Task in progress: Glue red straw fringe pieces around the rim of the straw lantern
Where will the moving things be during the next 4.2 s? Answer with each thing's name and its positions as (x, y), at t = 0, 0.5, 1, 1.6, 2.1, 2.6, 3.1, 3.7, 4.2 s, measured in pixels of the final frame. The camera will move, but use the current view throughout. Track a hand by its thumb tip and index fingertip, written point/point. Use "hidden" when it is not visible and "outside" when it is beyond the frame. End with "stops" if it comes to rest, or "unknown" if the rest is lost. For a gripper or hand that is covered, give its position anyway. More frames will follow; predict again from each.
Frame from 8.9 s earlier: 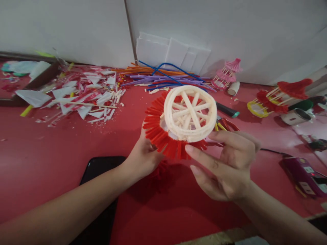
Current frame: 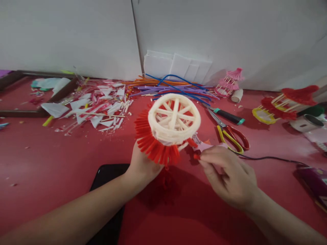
cream lantern with red fringe: hidden (181, 136) (179, 135) (179, 134) (178, 134) (173, 127) (167, 120) (167, 121) (179, 133)
short red fringe piece: (197, 156) (191, 160) (194, 160) (190, 160) (188, 159) (185, 150) (182, 140) (184, 142) (193, 159)
short red fringe piece: hidden hidden hidden hidden hidden hidden hidden (180, 187) (197, 152)
right hand: (204, 164)/(199, 164) (200, 162)/(197, 163) (201, 163)/(197, 158) (201, 166)/(195, 162) (201, 166)/(195, 163) (190, 176)/(188, 172) (181, 186)/(179, 191) (189, 186)/(179, 186) (202, 158)/(200, 155)

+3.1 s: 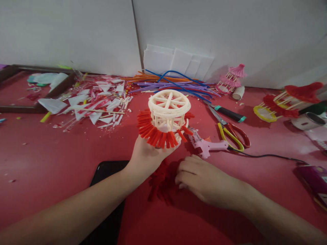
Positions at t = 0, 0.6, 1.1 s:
cream lantern with red fringe: (167, 117) (167, 118) (180, 130)
short red fringe piece: (182, 137) (184, 139) (193, 156)
short red fringe piece: hidden (180, 184) (197, 150)
left hand: (176, 137)/(170, 122) (163, 130)/(157, 116) (166, 120)/(170, 110)
right hand: (181, 183)/(178, 187) (189, 183)/(179, 183) (203, 156)/(200, 152)

